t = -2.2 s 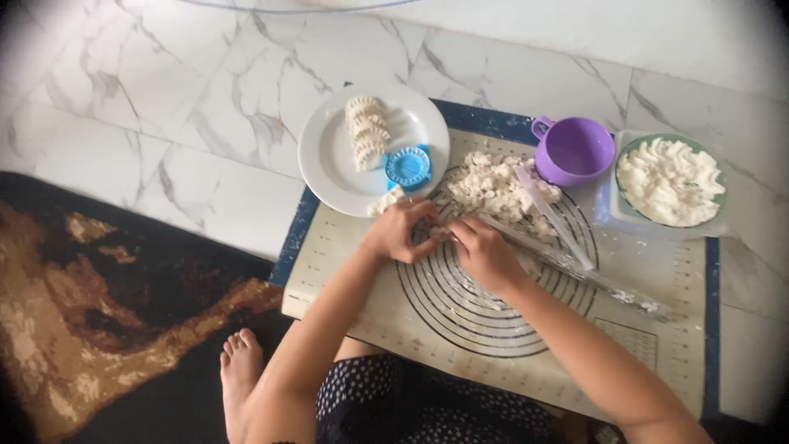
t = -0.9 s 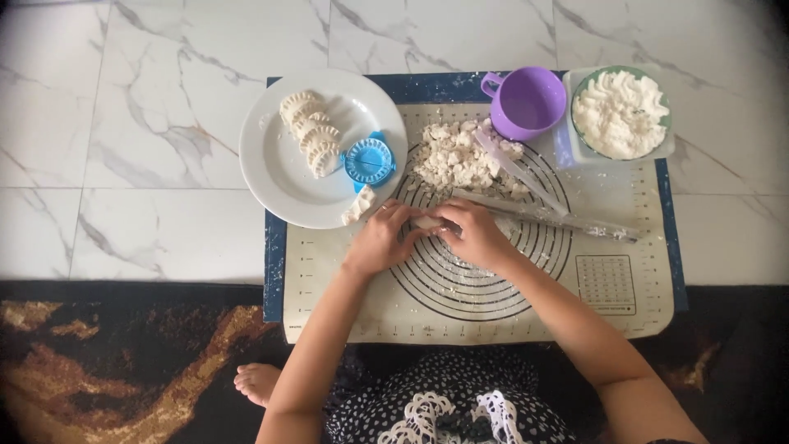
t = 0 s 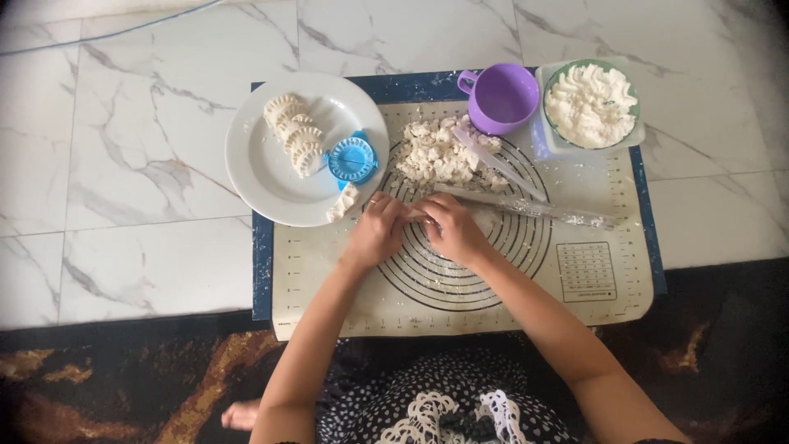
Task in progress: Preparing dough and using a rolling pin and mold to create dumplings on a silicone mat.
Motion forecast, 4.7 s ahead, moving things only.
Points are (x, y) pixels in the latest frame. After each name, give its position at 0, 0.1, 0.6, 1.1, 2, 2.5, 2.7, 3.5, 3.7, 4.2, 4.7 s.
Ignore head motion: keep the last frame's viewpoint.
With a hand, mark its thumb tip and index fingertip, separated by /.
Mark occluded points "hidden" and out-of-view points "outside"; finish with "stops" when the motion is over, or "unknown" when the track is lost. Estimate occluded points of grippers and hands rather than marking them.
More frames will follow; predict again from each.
left hand: (413, 213)/(406, 214) (411, 213)/(404, 214) (413, 211)/(410, 208) (411, 211)/(407, 199) (411, 230)/(407, 203) (409, 219)/(405, 206) (408, 224)/(406, 210) (407, 222)/(403, 214) (406, 220)/(401, 213) (407, 223)/(406, 202) (407, 230)/(406, 199)

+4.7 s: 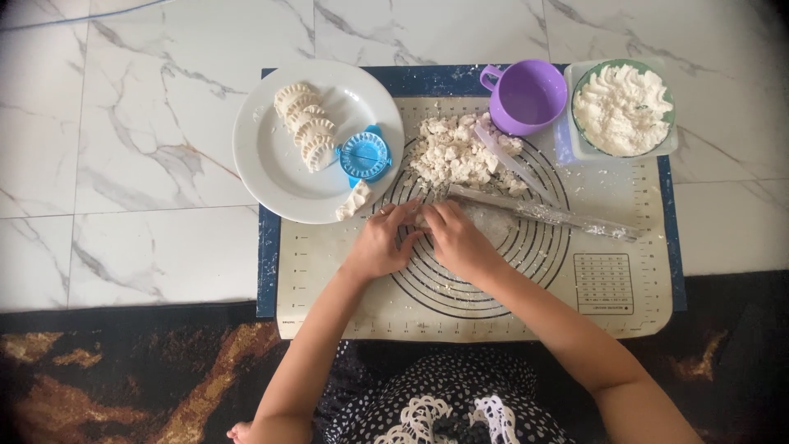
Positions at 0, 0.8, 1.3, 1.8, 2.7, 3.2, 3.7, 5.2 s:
left hand: (418, 232)/(418, 200) (421, 237)/(418, 211) (428, 241)/(419, 213) (425, 233)/(418, 214) (422, 229)/(421, 220) (421, 225)/(417, 205) (423, 235)/(420, 212) (422, 234)/(419, 215)
right hand: (435, 225)/(419, 210) (438, 241)/(429, 216) (437, 243)/(423, 223) (445, 237)/(428, 215) (438, 231)/(436, 224) (434, 231)/(426, 203) (432, 233)/(427, 209) (429, 229)/(424, 224)

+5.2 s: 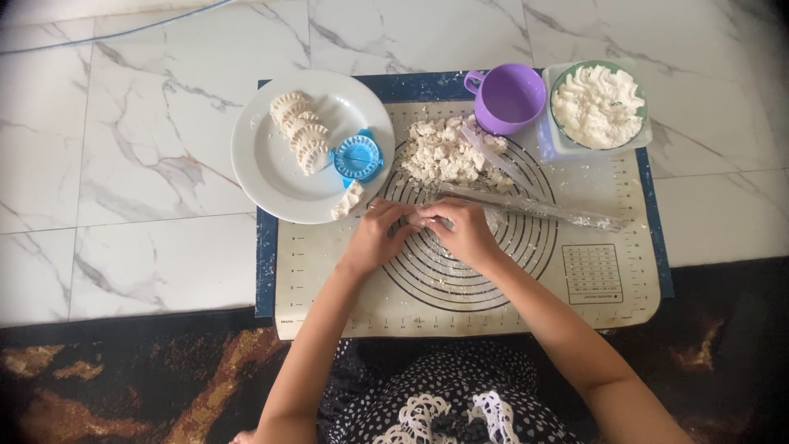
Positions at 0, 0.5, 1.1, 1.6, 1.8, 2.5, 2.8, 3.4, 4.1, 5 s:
metal rolling pin: (530, 207) (530, 207) (530, 207) (530, 207) (530, 207) (503, 198) (503, 201) (537, 144) (468, 113) (463, 106)
translucent plastic knife: (502, 164) (502, 164) (502, 164) (502, 164) (502, 164) (502, 164) (502, 164) (502, 164) (494, 152) (443, 152)
left hand: (418, 227)/(415, 209) (415, 223)/(412, 207) (415, 223)/(413, 217) (421, 238)/(420, 224) (424, 238)/(420, 224) (485, 227)/(464, 164) (488, 239)/(468, 168) (471, 186)/(453, 167) (444, 171)/(428, 163) (439, 168)/(425, 156)
right hand: (424, 222)/(419, 217) (420, 229)/(421, 205) (425, 240)/(421, 219) (433, 233)/(428, 228) (434, 231)/(431, 228) (527, 214)/(537, 188) (533, 218)/(536, 196) (547, 164)/(564, 142) (515, 172)/(509, 160) (454, 155)/(456, 158)

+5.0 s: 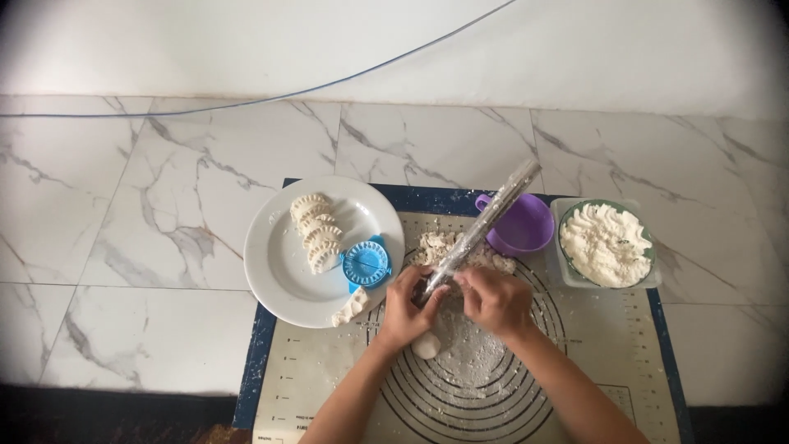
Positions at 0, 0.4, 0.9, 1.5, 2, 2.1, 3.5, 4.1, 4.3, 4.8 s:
metal rolling pin: (477, 231) (486, 241) (481, 229) (488, 230) (482, 226) (483, 228) (474, 221) (525, 244) (535, 246) (558, 242)
translucent plastic knife: (454, 276) (455, 267) (446, 277) (450, 277) (442, 278) (458, 258) (439, 294) (545, 274) (553, 278) (574, 283)
left hand: (448, 287)/(435, 271) (450, 291)/(440, 273) (445, 287)/(433, 270) (440, 287)/(428, 272) (431, 283)/(411, 266) (430, 282)/(412, 265) (437, 287)/(407, 263) (446, 291)/(435, 277) (448, 288)/(439, 278) (450, 292)/(442, 271)
right hand: (464, 273)/(465, 276) (468, 272)/(468, 277) (470, 279)/(462, 283) (473, 281)/(461, 282) (458, 286)/(450, 283) (479, 275)/(471, 271) (442, 289)/(446, 288) (509, 253)/(511, 241) (511, 253)/(519, 236) (531, 253)/(538, 234)

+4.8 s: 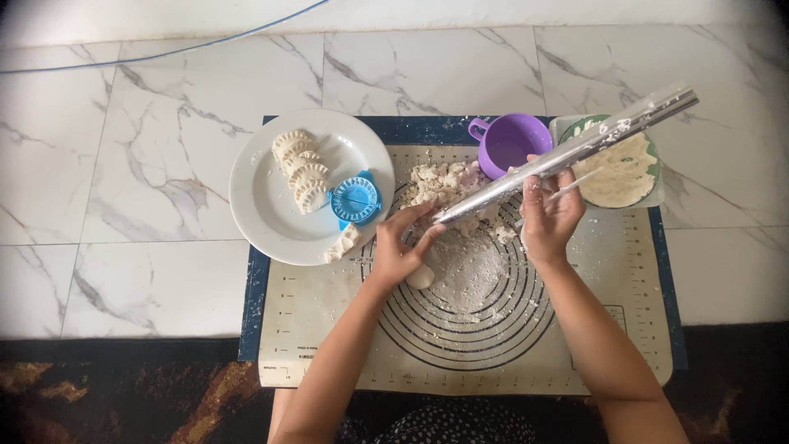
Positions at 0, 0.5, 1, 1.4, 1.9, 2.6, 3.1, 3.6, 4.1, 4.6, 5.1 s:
metal rolling pin: (555, 160) (547, 166) (549, 163) (559, 163) (585, 158) (559, 168) (540, 169) (548, 168) (532, 182) (553, 180) (558, 162)
translucent plastic knife: (565, 190) (557, 201) (554, 203) (561, 203) (576, 196) (560, 207) (556, 205) (546, 204) (523, 215) (557, 216) (558, 202)
left hand: (445, 224)/(437, 204) (442, 223)/(441, 226) (448, 231)/(444, 224) (427, 211)/(440, 212) (430, 207)/(431, 210) (445, 224)/(437, 213) (427, 211)/(432, 215) (458, 234)/(449, 220) (443, 221)/(447, 208) (420, 206)/(432, 214) (431, 218)/(435, 220)
right hand: (527, 176)/(535, 157) (517, 190)/(520, 172) (514, 194)/(520, 172) (519, 185)/(531, 162) (539, 178)/(557, 158) (516, 187)/(533, 170) (515, 186)/(521, 174) (509, 184)/(524, 170) (484, 201)/(512, 176) (517, 189)/(539, 163) (541, 185)/(552, 141)

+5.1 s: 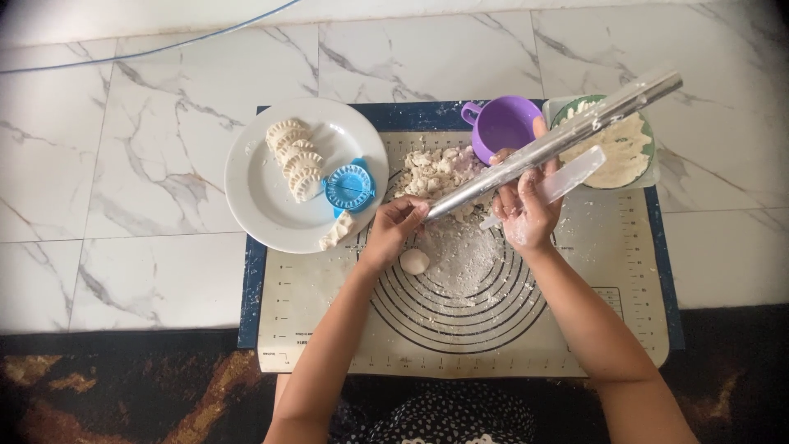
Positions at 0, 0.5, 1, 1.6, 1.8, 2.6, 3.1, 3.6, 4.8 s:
metal rolling pin: (551, 146) (554, 148) (539, 153) (537, 154) (530, 154) (523, 155) (482, 169) (445, 201) (429, 217)
translucent plastic knife: (551, 186) (550, 191) (540, 198) (533, 205) (529, 204) (527, 206) (522, 197) (472, 207) (595, 261)
left hand: (425, 206)/(430, 209) (435, 213)/(436, 209) (430, 208)/(435, 215) (422, 200)/(424, 204) (424, 202)/(423, 198) (422, 207)/(423, 202) (427, 214)/(425, 217) (449, 237)/(444, 219) (397, 205)/(398, 193)
right hand: (533, 169)/(544, 124) (533, 175)/(547, 131) (520, 183)/(526, 140) (508, 189)/(518, 149) (505, 189)/(512, 151) (505, 191)/(510, 148) (485, 192)/(485, 158) (437, 206)/(442, 183) (535, 211)/(527, 196)

